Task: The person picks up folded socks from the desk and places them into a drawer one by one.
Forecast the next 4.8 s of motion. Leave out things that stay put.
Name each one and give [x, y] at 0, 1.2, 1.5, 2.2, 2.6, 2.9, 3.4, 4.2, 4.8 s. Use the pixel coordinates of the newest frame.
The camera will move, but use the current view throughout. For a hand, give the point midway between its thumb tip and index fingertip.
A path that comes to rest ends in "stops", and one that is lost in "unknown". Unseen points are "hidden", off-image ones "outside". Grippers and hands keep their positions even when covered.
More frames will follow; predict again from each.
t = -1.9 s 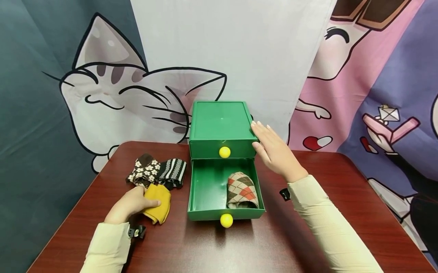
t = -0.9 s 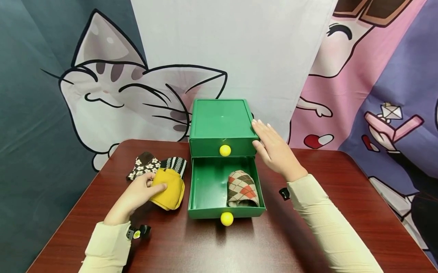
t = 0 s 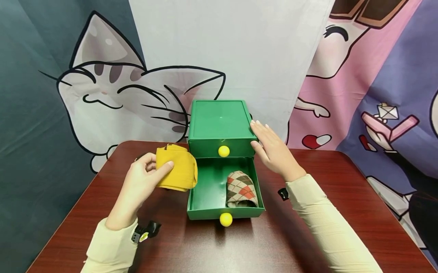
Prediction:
yellow folded socks: [177, 168] [215, 187] [217, 189] [211, 192] [208, 190] stops
green drawer with yellow knob: [225, 196] [225, 196] [225, 196] [225, 196] [225, 196] [225, 196] [225, 195] [224, 180] [222, 170]
left hand: [168, 164] [209, 179] [209, 180] [202, 180] [216, 196] [222, 224] [228, 229] [226, 203] [225, 184]

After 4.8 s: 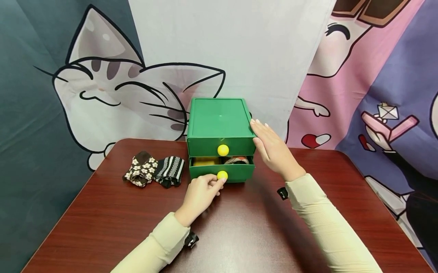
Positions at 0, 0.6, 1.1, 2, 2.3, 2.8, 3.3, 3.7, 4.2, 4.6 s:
green drawer with yellow knob: hidden [224, 177] [224, 177] [221, 177] [221, 180] [221, 193] [221, 206] [221, 209] stops
left hand: [224, 183] [223, 173] [221, 173] [222, 183] [223, 189] [224, 214] [223, 235] [224, 245] [206, 216] [171, 163]

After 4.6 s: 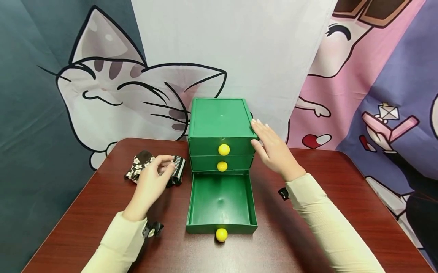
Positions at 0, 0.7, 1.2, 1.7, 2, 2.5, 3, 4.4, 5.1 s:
black and white striped socks: [175, 170] [173, 169] [175, 169] [176, 169] [177, 169] [179, 173] [175, 172] [229, 194] [236, 200]
left hand: [173, 162] [170, 168] [172, 172] [172, 173] [173, 169] [173, 169] [167, 166] [224, 190] [227, 192]

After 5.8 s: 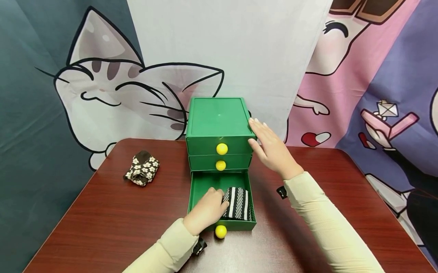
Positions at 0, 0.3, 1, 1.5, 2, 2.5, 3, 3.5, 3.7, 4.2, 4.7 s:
brown floral socks: [142, 168] [142, 168] [142, 168] [142, 168] [147, 165] [146, 168] [145, 169] [143, 171] [145, 172] [150, 174] [159, 169]
left hand: [224, 204] [226, 199] [210, 178] [159, 154] [144, 161] [142, 166] [139, 164] [138, 173] [138, 174] [142, 176] [153, 169]

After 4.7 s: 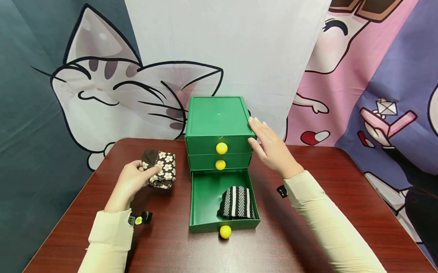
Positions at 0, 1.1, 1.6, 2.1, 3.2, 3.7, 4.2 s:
brown floral socks: [159, 169] [204, 186] [213, 192] [216, 197] [211, 194] stops
left hand: [152, 169] [193, 186] [205, 193] [210, 194] [224, 232] [223, 242] [221, 228]

